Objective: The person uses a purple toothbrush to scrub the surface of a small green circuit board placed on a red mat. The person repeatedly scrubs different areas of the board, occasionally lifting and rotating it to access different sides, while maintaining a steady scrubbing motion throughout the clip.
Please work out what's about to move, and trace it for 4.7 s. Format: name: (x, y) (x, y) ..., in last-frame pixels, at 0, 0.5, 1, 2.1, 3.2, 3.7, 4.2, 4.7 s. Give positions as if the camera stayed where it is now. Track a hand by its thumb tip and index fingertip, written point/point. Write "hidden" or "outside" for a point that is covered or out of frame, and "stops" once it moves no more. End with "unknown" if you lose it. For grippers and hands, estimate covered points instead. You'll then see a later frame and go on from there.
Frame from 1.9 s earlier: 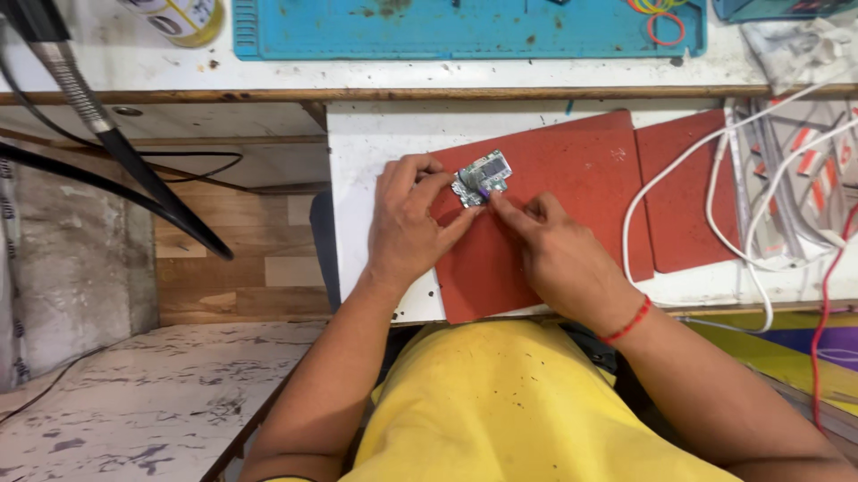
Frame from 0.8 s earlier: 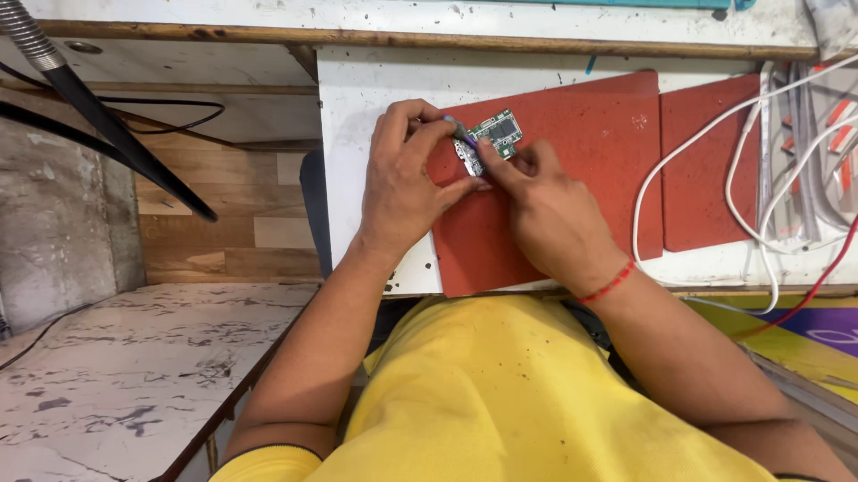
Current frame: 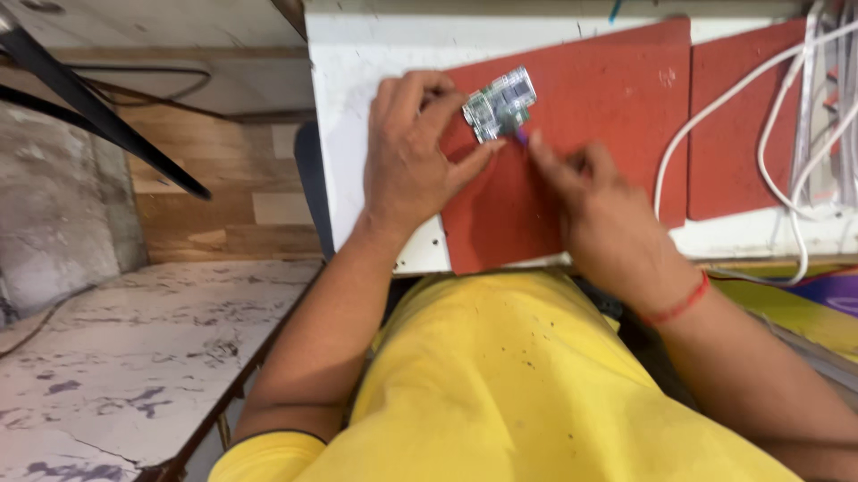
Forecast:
purple toothbrush: (523, 138) (496, 136) (490, 149) (516, 131) (476, 165) (435, 164) (460, 159) (454, 165)
small green circuit board: (500, 104) (499, 108) (499, 113) (492, 117) (480, 104) (480, 110) (466, 117) (472, 116)
left hand: (494, 145)/(464, 100) (489, 149)/(458, 109) (485, 153)/(458, 105) (484, 155)/(450, 121) (459, 179)/(477, 166) (432, 199)/(434, 163) (431, 182)/(443, 157) (437, 178)/(443, 167)
right hand: (578, 191)/(535, 135) (561, 168)/(512, 125) (562, 182)/(510, 136) (562, 174)/(533, 125) (504, 148)/(496, 117) (511, 114)/(501, 80) (506, 128)/(491, 89) (513, 123)/(497, 85)

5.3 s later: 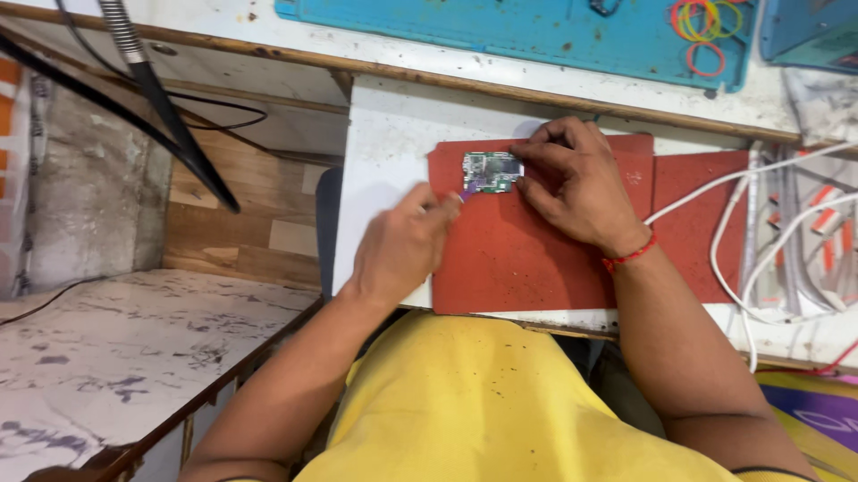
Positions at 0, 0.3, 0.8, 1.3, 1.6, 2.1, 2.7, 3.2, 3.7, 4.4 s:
purple toothbrush: (463, 197) (475, 196) (473, 185) (462, 195) (470, 192) (468, 202) (455, 190) (454, 193) (445, 180) (450, 182)
left hand: (452, 212)/(458, 202) (459, 212)/(467, 201) (462, 206)/(467, 194) (454, 216)/(462, 205) (450, 199)/(462, 188) (449, 217)/(459, 209) (443, 208)/(449, 197) (438, 208)/(447, 198) (434, 210)/(445, 192) (434, 221)/(449, 201)

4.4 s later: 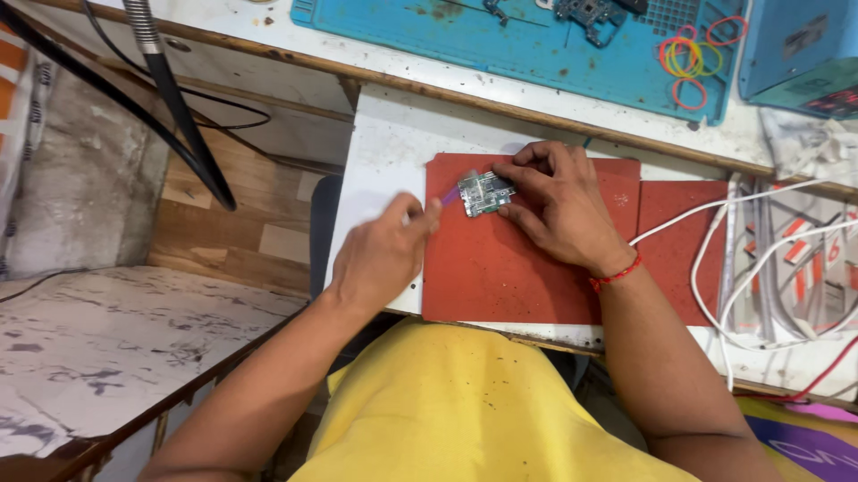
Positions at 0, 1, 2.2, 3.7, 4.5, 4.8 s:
purple toothbrush: (446, 199) (459, 217) (469, 210) (459, 212) (464, 206) (451, 192)
left hand: (430, 237)/(445, 218) (435, 238)/(451, 219) (448, 232)/(463, 210) (436, 231)/(449, 213) (442, 234)/(458, 210) (434, 232)/(451, 209)
right hand: (502, 211)/(496, 169) (494, 208)/(497, 167) (510, 197)/(509, 164) stops

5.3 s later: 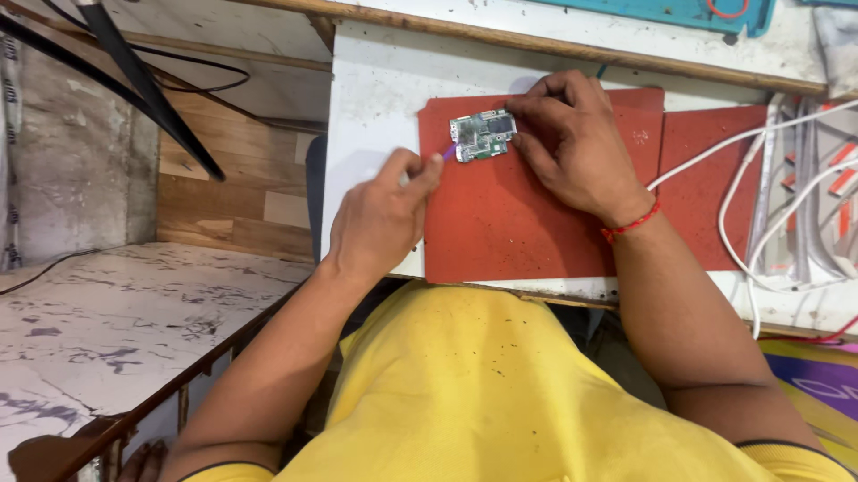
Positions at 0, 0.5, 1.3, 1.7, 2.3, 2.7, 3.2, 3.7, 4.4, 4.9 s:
purple toothbrush: (446, 154) (458, 169) (433, 190) (491, 160) (497, 171) (546, 124) (514, 150) (521, 142) (531, 146) (517, 169)
small green circuit board: (483, 135) (481, 134) (479, 132) (479, 132) (496, 131) (502, 127) (505, 131) (505, 127) (505, 126) (500, 118)
left hand: (430, 186)/(441, 165) (428, 194)/(449, 166) (431, 185)/(439, 162) (470, 170)/(479, 133) (481, 174)/(457, 121) (484, 174)/(468, 124) (489, 166)/(471, 127) (488, 165)/(470, 126) (495, 171)/(472, 123) (488, 171)/(466, 105)
right hand: (516, 141)/(510, 105) (518, 140)/(512, 106) (510, 151)/(511, 127) (490, 188)/(503, 175) (541, 231)/(507, 180) (566, 198)/(538, 139) (550, 203)/(531, 153) (548, 194)/(534, 141) (565, 213)/(541, 159) (556, 215)/(522, 154)

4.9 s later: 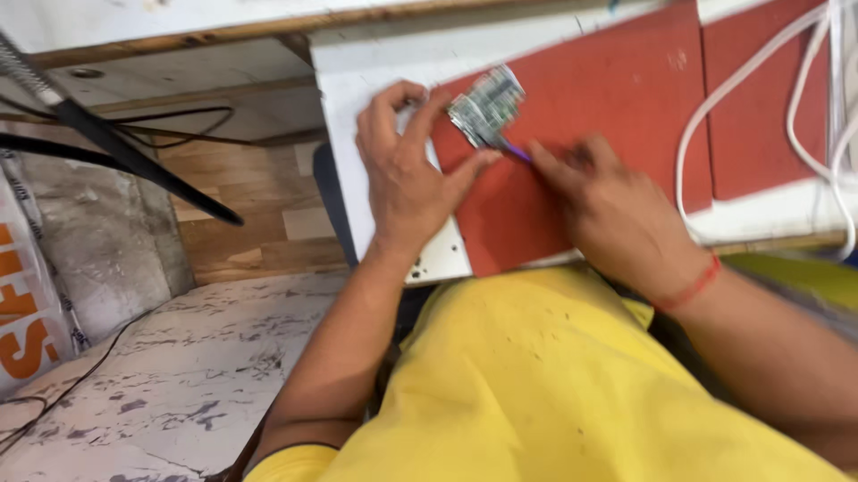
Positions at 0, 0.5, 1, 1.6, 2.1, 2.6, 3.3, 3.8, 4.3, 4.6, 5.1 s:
purple toothbrush: (520, 154) (509, 101) (500, 135) (493, 131) (503, 117) (512, 91) (495, 123) (491, 126) (510, 106) (489, 121) (483, 151)
small green circuit board: (487, 106) (480, 105) (488, 111) (480, 108) (483, 111) (480, 107) (479, 109) (478, 112) (473, 117) (472, 111) (470, 120)
left hand: (490, 164)/(446, 104) (481, 153)/(447, 123) (488, 150)/(448, 121) (479, 150)/(443, 121) (483, 153)/(445, 129) (484, 151)/(445, 123) (481, 151)/(445, 112) (479, 154)/(440, 111) (477, 157)/(441, 117) (476, 158)/(442, 121) (467, 159)/(437, 121)
right hand: (577, 190)/(521, 136) (570, 169)/(513, 116) (571, 170)/(519, 122) (560, 168)/(508, 122) (557, 143)/(516, 99) (563, 155)/(511, 111) (555, 171)/(503, 124) (555, 158)/(509, 110) (560, 161)/(519, 112) (546, 171)/(504, 128) (557, 186)/(496, 141)

